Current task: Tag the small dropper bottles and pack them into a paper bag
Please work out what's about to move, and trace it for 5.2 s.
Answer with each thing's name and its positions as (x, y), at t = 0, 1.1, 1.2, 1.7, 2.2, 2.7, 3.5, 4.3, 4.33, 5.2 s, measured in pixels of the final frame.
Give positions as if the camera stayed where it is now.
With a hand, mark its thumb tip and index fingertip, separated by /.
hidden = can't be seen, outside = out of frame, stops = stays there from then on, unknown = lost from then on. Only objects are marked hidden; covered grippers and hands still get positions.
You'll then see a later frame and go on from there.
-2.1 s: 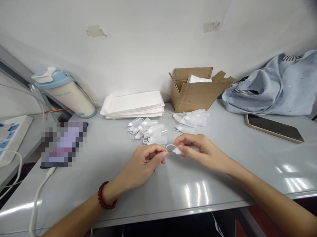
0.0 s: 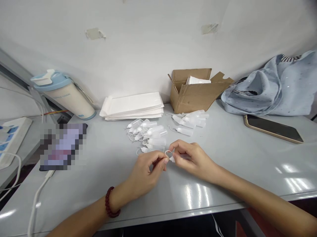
small translucent dropper bottle with white cap: (180, 158) (181, 156) (182, 156) (157, 132) stops
small translucent dropper bottle with white cap: (184, 131) (184, 131) (184, 131) (184, 131) (184, 131) (185, 129) (182, 141) (179, 145) (179, 145) (179, 148)
left hand: (167, 159)/(166, 169) (166, 156)/(165, 165) (166, 156)/(166, 165) (146, 135)/(146, 142) (145, 136)/(142, 145) (151, 143)/(151, 146) (161, 148)/(160, 156) stops
right hand: (174, 156)/(170, 155) (175, 151)/(174, 150) (175, 151)/(174, 150) (187, 129)/(187, 127) (190, 134)/(185, 130) (186, 130)/(181, 128) (179, 139)/(177, 142) (177, 142)/(177, 146) (177, 142)/(177, 146) (175, 145)/(175, 149)

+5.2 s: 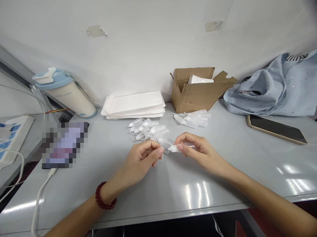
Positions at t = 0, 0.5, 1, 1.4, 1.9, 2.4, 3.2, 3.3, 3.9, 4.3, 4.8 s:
small translucent dropper bottle with white cap: (181, 148) (184, 149) (183, 151) (183, 151) (180, 152) (179, 153) (179, 152) (178, 152) (178, 153) (178, 153) (150, 122)
left hand: (163, 148)/(161, 158) (164, 151)/(163, 159) (165, 152)/(163, 160) (165, 152)/(163, 161) (164, 154)/(163, 161) (163, 153)/(162, 161) (164, 153)/(163, 161) (163, 154)/(163, 162) (162, 154)/(162, 163) (163, 155)/(162, 163) (138, 129)/(140, 133)
right hand: (177, 145)/(177, 149) (179, 145)/(180, 150) (179, 146)/(179, 152) (179, 148)/(180, 152) (177, 150)/(177, 153) (175, 152)/(174, 153) (176, 149)/(175, 152) (176, 150)/(174, 152) (175, 153)/(172, 153) (175, 153)/(172, 152) (186, 132)/(185, 126)

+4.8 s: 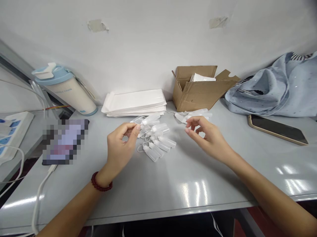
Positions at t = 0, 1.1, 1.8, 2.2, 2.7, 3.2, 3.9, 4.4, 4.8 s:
small translucent dropper bottle with white cap: hidden (184, 120) (181, 132) (180, 134) (179, 136) (178, 137) (176, 142) (178, 147) (179, 150)
left hand: (139, 127)/(140, 131) (141, 130)/(142, 124) (155, 140)/(158, 135) (153, 139)/(156, 142) (159, 145)/(162, 147) (158, 145)/(163, 147) (159, 147)/(163, 150) (161, 151)/(165, 154) (162, 152)/(166, 154)
right hand: (187, 130)/(187, 125) (186, 125)/(182, 124) (187, 133)/(186, 129) (186, 135)/(185, 131) (184, 136)/(183, 133) (184, 137)/(183, 135) (180, 142)/(180, 142) (175, 148)/(174, 148) (175, 155)/(172, 152)

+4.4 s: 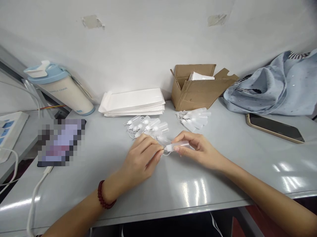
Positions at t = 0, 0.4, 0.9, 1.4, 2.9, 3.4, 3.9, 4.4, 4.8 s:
small translucent dropper bottle with white cap: (177, 146) (178, 150) (178, 152) (166, 132) hidden hidden hidden hidden hidden
small translucent dropper bottle with white cap: hidden hidden hidden hidden (186, 128) (181, 134) (178, 139) stops
left hand: (160, 151)/(164, 154) (161, 152)/(164, 154) (162, 155)/(166, 159) (150, 138)/(152, 142) (149, 138)/(152, 135) (160, 150)/(164, 147) (160, 146)/(162, 149) (160, 145)/(161, 152) (160, 146)/(161, 153)
right hand: (174, 148)/(173, 147) (174, 155)/(171, 152) (173, 157)/(170, 156) (176, 142)/(173, 133) (191, 124)/(187, 127) (186, 129)/(182, 135) (183, 132)/(181, 139) (183, 132)/(181, 141) (182, 134)/(178, 139)

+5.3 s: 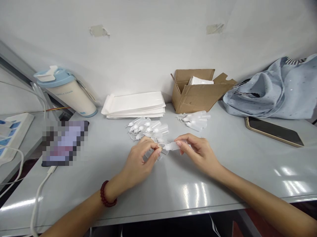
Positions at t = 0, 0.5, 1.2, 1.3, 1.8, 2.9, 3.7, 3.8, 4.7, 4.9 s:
small translucent dropper bottle with white cap: (173, 146) (172, 146) (174, 146) (174, 147) (174, 148) (141, 122) hidden hidden hidden hidden
small translucent dropper bottle with white cap: hidden hidden hidden hidden hidden hidden (188, 122) (185, 125) (178, 139) (178, 140)
left hand: (160, 149)/(159, 156) (160, 149)/(160, 156) (161, 148)/(162, 155) (161, 149)/(162, 155) (161, 149)/(160, 159) (129, 123)/(131, 124) (147, 136)/(149, 130) (153, 140)/(154, 133) (160, 147)/(161, 151) (160, 145)/(162, 152)
right hand: (178, 142)/(175, 146) (177, 144)/(173, 144) (177, 138)/(182, 154) (177, 139)/(183, 155) (176, 141)/(176, 151) (189, 127)/(187, 118) (193, 122)/(190, 119) (191, 123)/(188, 122) (184, 133)/(182, 137) (183, 135)/(180, 138)

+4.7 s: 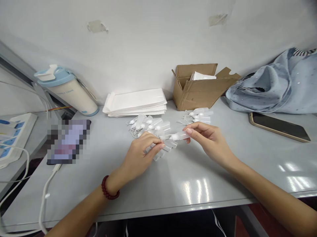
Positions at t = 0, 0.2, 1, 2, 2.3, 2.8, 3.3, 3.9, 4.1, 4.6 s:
small translucent dropper bottle with white cap: (180, 136) (180, 137) (177, 139) (174, 144) (173, 145) (179, 146) (179, 147) (164, 126) (148, 117) hidden
left hand: (162, 144)/(164, 148) (163, 143)/(165, 149) (160, 140)/(161, 152) (159, 143)/(161, 151) (160, 143)/(162, 150) (165, 149)/(166, 156) (165, 151)/(167, 157) (150, 136)/(151, 140) (139, 127)/(141, 130) (142, 131)/(142, 129)
right hand: (186, 130)/(184, 134) (185, 131)/(183, 136) (184, 133)/(182, 139) (177, 141)/(180, 148) (176, 145)/(177, 148) (178, 142)/(181, 146) (177, 143)/(180, 148) (184, 131)/(182, 129) (192, 122)/(192, 118) (195, 126)/(193, 121)

